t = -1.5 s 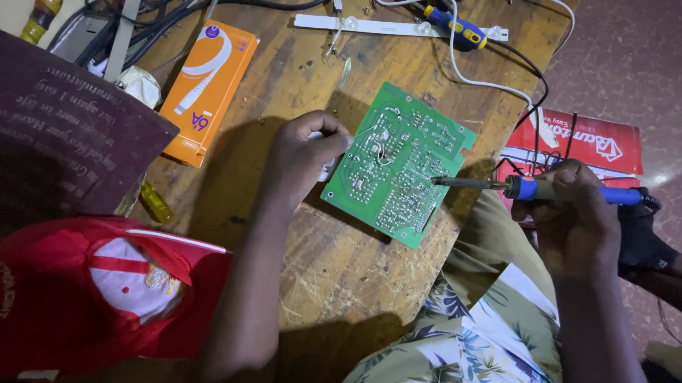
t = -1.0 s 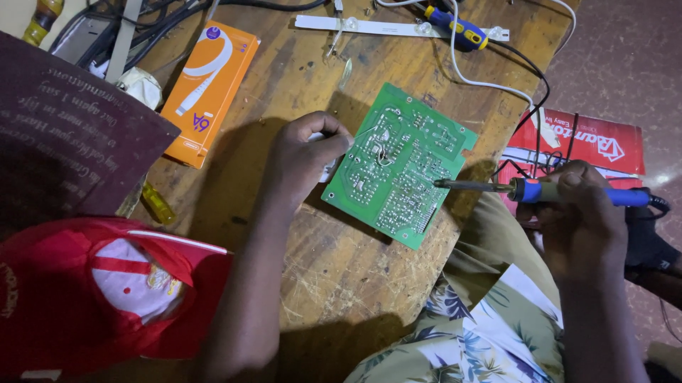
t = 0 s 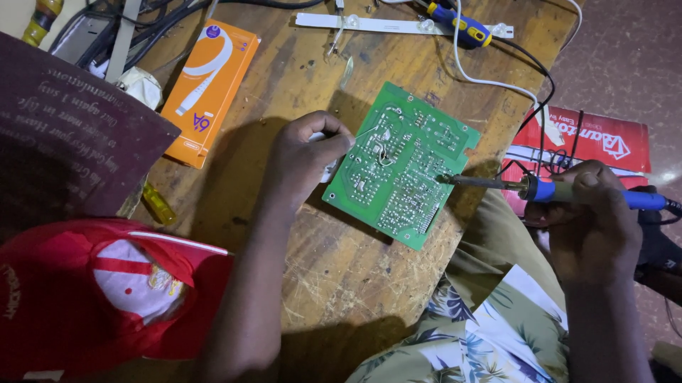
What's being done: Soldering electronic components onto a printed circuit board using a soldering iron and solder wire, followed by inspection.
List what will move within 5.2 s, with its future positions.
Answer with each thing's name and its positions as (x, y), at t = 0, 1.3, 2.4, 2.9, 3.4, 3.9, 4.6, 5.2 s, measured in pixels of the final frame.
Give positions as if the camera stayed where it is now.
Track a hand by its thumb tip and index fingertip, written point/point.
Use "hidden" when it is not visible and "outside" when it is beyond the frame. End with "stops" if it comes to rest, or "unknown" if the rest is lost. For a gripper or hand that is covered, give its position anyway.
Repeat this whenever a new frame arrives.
left hand: (347, 141)/(349, 147) (348, 142)/(350, 147) (347, 138)/(349, 147) (348, 139)/(349, 148) (349, 138)/(348, 147) (348, 139)/(347, 148) (410, 182)/(404, 193) (410, 179)/(405, 192)
right hand: (583, 179)/(563, 186) (571, 182)/(560, 190) (568, 176)/(567, 191) (582, 176)/(565, 188) (575, 180)/(562, 188) stops

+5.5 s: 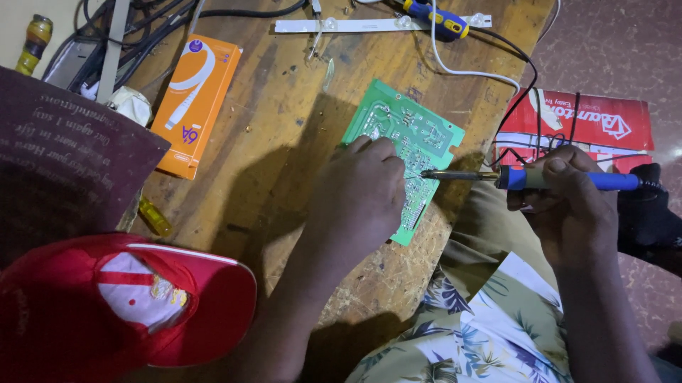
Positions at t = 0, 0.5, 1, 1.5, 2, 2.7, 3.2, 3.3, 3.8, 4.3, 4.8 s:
blue-handled soldering iron: (533, 179) (533, 179) (546, 174) (543, 176) (534, 179) stops
left hand: (397, 179)/(396, 182) (402, 177)/(398, 188) (342, 137)/(343, 137) (337, 133)/(336, 135) stops
right hand: (552, 167)/(549, 177) (553, 169)/(550, 177) (569, 165)/(558, 170) (564, 166)/(562, 173) (554, 169)/(550, 181) (558, 173)/(551, 176) (556, 172)/(553, 182) (556, 170)/(554, 176) (554, 172)/(550, 182) stops

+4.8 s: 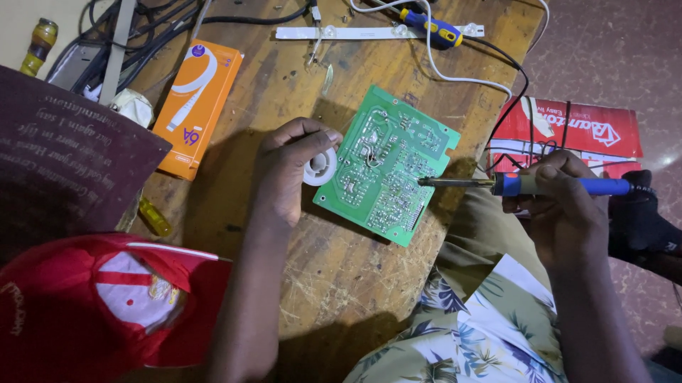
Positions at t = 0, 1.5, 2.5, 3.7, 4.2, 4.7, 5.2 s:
blue-handled soldering iron: (527, 185) (527, 188) (534, 169) (520, 169) (513, 167) stops
right hand: (543, 175)/(544, 185) (542, 176)/(543, 187) (552, 161)/(548, 167) (531, 158)/(530, 166) (525, 156)/(525, 162) stops

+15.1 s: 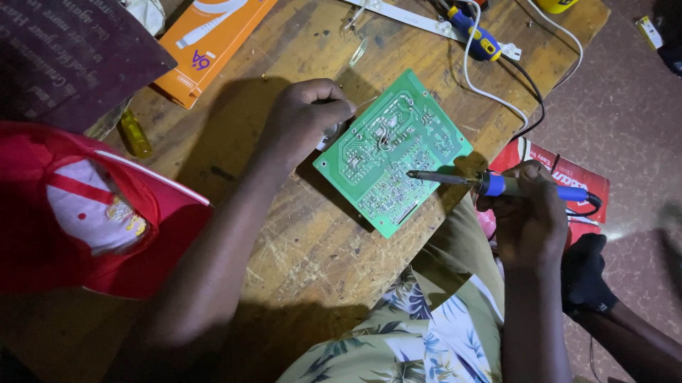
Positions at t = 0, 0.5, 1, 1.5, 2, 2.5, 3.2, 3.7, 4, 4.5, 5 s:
blue-handled soldering iron: (511, 187) (513, 190) (515, 197) (519, 206) (519, 207) (519, 207) (562, 187) outside outside outside outside
right hand: (527, 177)/(519, 187) (530, 182)/(523, 188) (531, 186)/(529, 192) (528, 194)/(521, 189) (526, 198)/(521, 194) (525, 201)/(520, 192) (586, 176)/(573, 182) outside outside outside outside

